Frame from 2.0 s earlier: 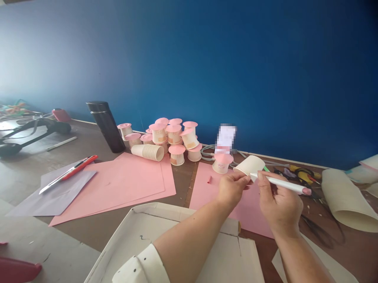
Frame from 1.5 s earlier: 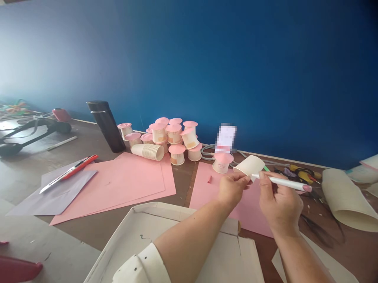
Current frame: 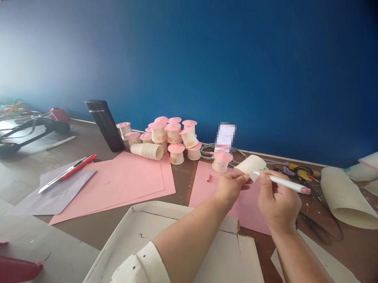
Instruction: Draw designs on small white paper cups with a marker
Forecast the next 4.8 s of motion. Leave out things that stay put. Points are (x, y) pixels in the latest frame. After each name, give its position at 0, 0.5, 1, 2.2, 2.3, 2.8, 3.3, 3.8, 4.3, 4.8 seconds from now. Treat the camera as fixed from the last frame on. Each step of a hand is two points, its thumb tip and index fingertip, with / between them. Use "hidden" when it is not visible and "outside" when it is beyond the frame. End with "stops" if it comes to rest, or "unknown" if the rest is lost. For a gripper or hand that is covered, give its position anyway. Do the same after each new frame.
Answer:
white marker with pink end: (282, 182) (279, 182) (279, 180) (274, 178) (279, 180) (277, 180) (276, 179) (275, 179) hidden hidden

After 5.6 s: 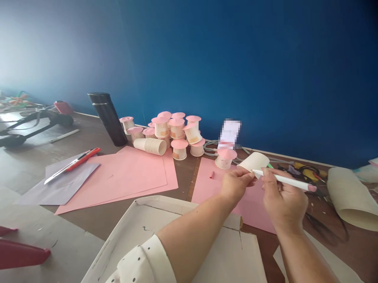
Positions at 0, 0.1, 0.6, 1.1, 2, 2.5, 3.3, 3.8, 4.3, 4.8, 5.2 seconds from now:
white marker with pink end: (285, 180) (285, 180) (288, 179) (288, 180) (289, 179) (288, 180) (292, 183) (287, 181) (288, 181) (296, 184) (290, 183)
left hand: (258, 173)/(258, 176) (257, 173)/(258, 176) (258, 174)/(259, 179) (258, 175)/(259, 178) (256, 172)/(256, 177) (256, 171)/(255, 178) (252, 166)/(252, 170) (253, 167)/(253, 171) (254, 168)/(253, 173) (254, 167)/(254, 170) (255, 168)/(256, 171)
right hand: (267, 171)/(264, 171) (267, 172)/(265, 171) (268, 172)/(265, 171) (269, 172)/(267, 171) (269, 172)/(266, 172) (269, 172)/(266, 172) (273, 174)/(268, 169) (269, 173)/(264, 171) (269, 174)/(264, 171) (275, 174)/(271, 169) (270, 174)/(266, 170)

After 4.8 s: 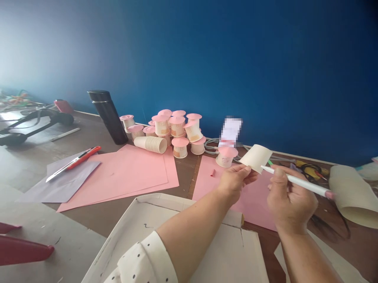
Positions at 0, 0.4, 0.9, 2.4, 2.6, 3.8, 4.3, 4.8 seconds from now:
white paper cup: (257, 157) (257, 157) (255, 158) (258, 156) (257, 157) (254, 163) (254, 162) (251, 163)
white marker with pink end: (297, 182) (292, 180) (291, 179) (295, 178) (289, 178) (285, 178) (286, 179) (279, 177)
left hand: (255, 164)/(255, 168) (256, 166)/(257, 169) (257, 167)/(259, 172) (257, 171)/(261, 176) (257, 171)/(260, 179) (257, 176)/(255, 186) (255, 173)/(257, 177) (255, 171)/(257, 176)
right hand: (277, 172)/(272, 166) (272, 171)/(267, 167) (272, 171)/(267, 169) (280, 170)/(269, 167) (271, 171)/(265, 168) (268, 172)/(264, 169) (270, 172)/(265, 168) (264, 171)/(260, 170)

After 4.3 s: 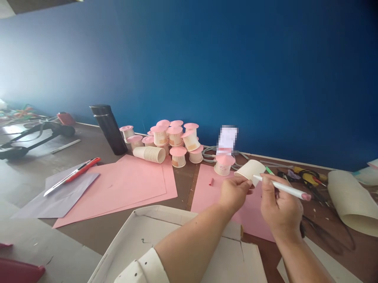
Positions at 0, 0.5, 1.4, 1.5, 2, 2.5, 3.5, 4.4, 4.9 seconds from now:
white marker with pink end: (282, 187) (275, 185) (280, 184) (280, 184) (284, 186) (275, 184) (277, 183) (282, 185) (285, 189)
left hand: (252, 181)/(255, 185) (252, 180)/(254, 185) (252, 182)/(253, 188) (252, 180)/(252, 185) (248, 175)/(248, 179) (251, 177)/(251, 181) (249, 177)/(248, 182) (245, 174)/(246, 179) (246, 175)/(249, 177)
right hand: (266, 180)/(262, 176) (261, 180)/(257, 178) (264, 179)/(261, 178) (265, 179)/(261, 178) (267, 180)/(262, 177) (260, 180)/(258, 179) (262, 179)/(259, 178) (265, 179)/(262, 176) (271, 174)/(265, 170)

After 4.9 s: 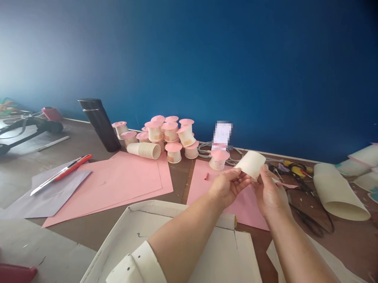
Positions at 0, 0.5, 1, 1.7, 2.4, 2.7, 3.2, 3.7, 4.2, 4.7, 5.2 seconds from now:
white paper cup: (251, 164) (248, 163) (243, 160) (241, 163) (241, 164) (240, 162) (243, 162) (243, 163) (242, 162) (241, 163) (245, 165)
white marker with pink end: (276, 182) (279, 179) (272, 181) (268, 177) (271, 178) (280, 180) (272, 179) (270, 177) stops
left hand: (240, 169)/(243, 171) (248, 171)/(247, 176) (246, 169)/(247, 173) (246, 173)/(247, 178) (245, 174)/(247, 178) (241, 169)/(243, 172) (245, 169)/(246, 174) (245, 170)/(246, 175) (244, 169)/(245, 174) (241, 169)/(242, 174) (244, 171)/(245, 176)
right hand: (263, 167)/(258, 164) (270, 169)/(274, 164) (255, 174)/(251, 171) (254, 173)/(251, 172) (257, 173)/(254, 171) (263, 172)/(259, 169) (257, 173)/(254, 171) stops

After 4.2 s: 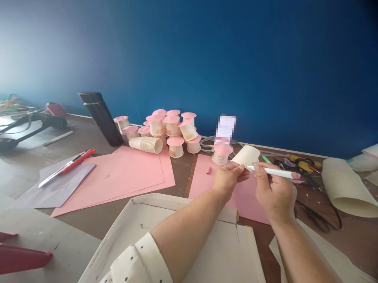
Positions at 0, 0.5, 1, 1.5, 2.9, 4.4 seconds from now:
white marker with pink end: (273, 171) (274, 171) (273, 171) (285, 172) (280, 175) (284, 175)
right hand: (258, 168)/(255, 165) (258, 167)/(256, 166) (259, 167)/(256, 165) (277, 162)/(273, 159) (260, 167)/(260, 164) (263, 167)/(262, 164)

